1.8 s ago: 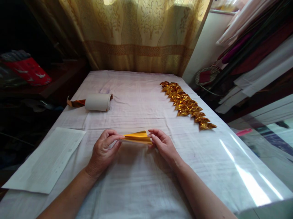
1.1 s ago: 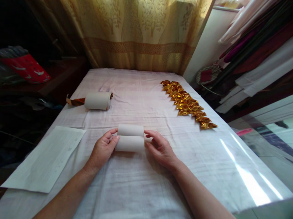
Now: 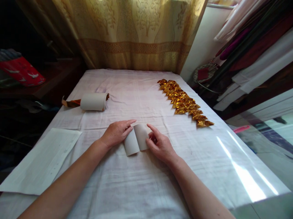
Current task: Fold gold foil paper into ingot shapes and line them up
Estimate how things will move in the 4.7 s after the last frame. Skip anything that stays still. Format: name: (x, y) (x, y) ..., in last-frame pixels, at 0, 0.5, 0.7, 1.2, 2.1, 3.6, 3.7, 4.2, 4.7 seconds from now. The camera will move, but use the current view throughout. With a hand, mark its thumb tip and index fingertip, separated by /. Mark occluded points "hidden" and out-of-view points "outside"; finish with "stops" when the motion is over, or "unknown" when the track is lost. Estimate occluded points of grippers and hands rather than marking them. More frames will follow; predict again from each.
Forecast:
gold foil sheet with white backing: (136, 139) (129, 139) (131, 136) (132, 136) (136, 134) (134, 137) (135, 136) (137, 134) (132, 142)
left hand: (132, 127)/(136, 121) (123, 128)/(126, 127) (126, 129)/(128, 126) (123, 137)/(127, 130) (127, 133)/(122, 137) (128, 132)/(122, 137) (128, 131)/(124, 135) (127, 134)/(130, 127) (127, 133)/(126, 137)
right hand: (148, 139)/(145, 126) (137, 148)/(133, 141) (143, 142)/(137, 140) (141, 145)/(138, 137) (148, 137)/(144, 137) (148, 136)/(143, 133) (148, 137)/(144, 135) (155, 133)/(146, 129) (152, 134)/(145, 132)

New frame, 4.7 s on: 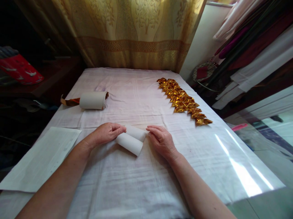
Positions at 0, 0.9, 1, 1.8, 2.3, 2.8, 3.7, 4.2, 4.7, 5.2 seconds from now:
gold foil sheet with white backing: (131, 140) (134, 140) (133, 139) (133, 136) (132, 135) (131, 132) (132, 133) (133, 133) (136, 131) (137, 128)
left hand: (126, 131)/(125, 135) (130, 134)/(132, 121) (130, 133)/(132, 121) (127, 133)/(128, 130) (127, 129)/(125, 130) (127, 127)/(125, 122) (127, 126)/(125, 120) (129, 126)/(126, 119) (130, 128)/(128, 122) (127, 127)/(125, 125)
right hand: (151, 133)/(145, 130) (145, 137)/(142, 127) (146, 137)/(143, 127) (147, 135)/(144, 126) (147, 137)/(145, 125) (146, 135)/(146, 122) (147, 134)/(146, 123) (145, 136)/(146, 123) (149, 134)/(150, 120) (147, 136)/(152, 118)

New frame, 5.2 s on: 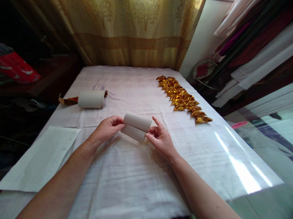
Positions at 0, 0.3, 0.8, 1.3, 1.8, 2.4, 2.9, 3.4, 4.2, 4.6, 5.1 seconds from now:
gold foil sheet with white backing: (136, 127) (135, 126) (130, 132) (130, 147) (132, 149) (132, 144) (132, 130) (131, 131) (135, 133) stops
left hand: (127, 125)/(124, 124) (126, 125)/(124, 123) (127, 122)/(124, 121) (132, 132)/(133, 119) (131, 135)/(136, 120) (130, 134)/(134, 116) (127, 125)/(124, 115) (119, 136)/(129, 132) (126, 142)/(130, 135) (129, 144)/(129, 138) (129, 141)/(129, 137)
right hand: (147, 134)/(151, 116) (146, 137)/(143, 123) (140, 144)/(132, 138) (140, 143)/(135, 134) (141, 143)/(132, 140) (146, 137)/(135, 134) (130, 154)/(128, 138) (132, 150)/(132, 141) (138, 147)/(139, 135) (138, 145)/(138, 135) (140, 140)/(140, 137)

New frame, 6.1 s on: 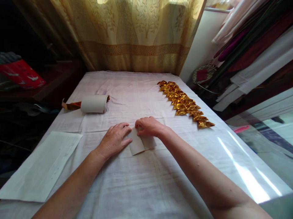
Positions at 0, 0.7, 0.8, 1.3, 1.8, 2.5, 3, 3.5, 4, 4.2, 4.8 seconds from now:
gold foil sheet with white backing: (141, 142) (136, 124) (140, 126) (138, 142) (139, 141) (138, 140) (139, 140) (139, 141) (139, 139) (141, 139) (139, 145)
left hand: (130, 139)/(132, 131) (131, 129)/(133, 126) (129, 131)/(133, 127) (132, 153)/(135, 150) (131, 148)/(130, 149) (132, 148)/(128, 152) (131, 148)/(127, 151) (128, 148)/(130, 141) (131, 149)/(129, 151) (132, 149)/(132, 147) (129, 141)/(123, 126)
right hand: (139, 133)/(136, 128) (148, 119)/(147, 120) (151, 123)/(148, 123) (149, 148)/(146, 149) (150, 143)/(151, 146) (148, 144)/(148, 138) (151, 144)/(153, 133) (151, 145)/(152, 133) (150, 148)/(150, 135) (151, 145)/(149, 139) (152, 141)/(149, 140)

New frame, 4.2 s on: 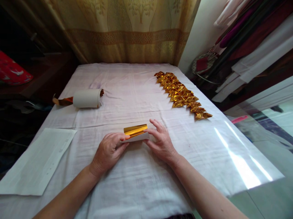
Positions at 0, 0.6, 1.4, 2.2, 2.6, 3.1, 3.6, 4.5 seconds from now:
gold foil sheet with white backing: (136, 133) (133, 139) (136, 141) (132, 137) (131, 135) stops
left hand: (127, 143)/(127, 141) (123, 136)/(117, 120) (133, 154)/(135, 140) (125, 142)/(129, 134) (134, 154)/(138, 144) stops
right hand: (147, 139)/(144, 132) (146, 135)/(143, 133) (147, 146)/(140, 138) (140, 136)/(141, 137) (140, 135)/(141, 138) (140, 134)/(140, 134) stops

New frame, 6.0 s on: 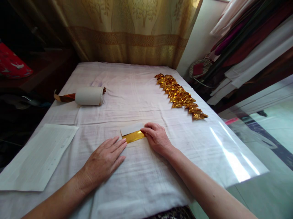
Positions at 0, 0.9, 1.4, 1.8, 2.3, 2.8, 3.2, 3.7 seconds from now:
gold foil sheet with white backing: (134, 133) (133, 119) (128, 124) stops
left hand: (123, 156)/(127, 144) (126, 134)/(129, 126) (125, 132)/(128, 128) (126, 130)/(126, 128) (126, 130)/(127, 128) (125, 127)/(124, 129) stops
right hand: (145, 132)/(140, 131) (139, 129)/(139, 117) (131, 130)/(128, 128) (131, 128)/(129, 127) (132, 128)/(131, 131) (132, 127)/(133, 131) (133, 127)/(133, 128) (129, 127)/(132, 130)

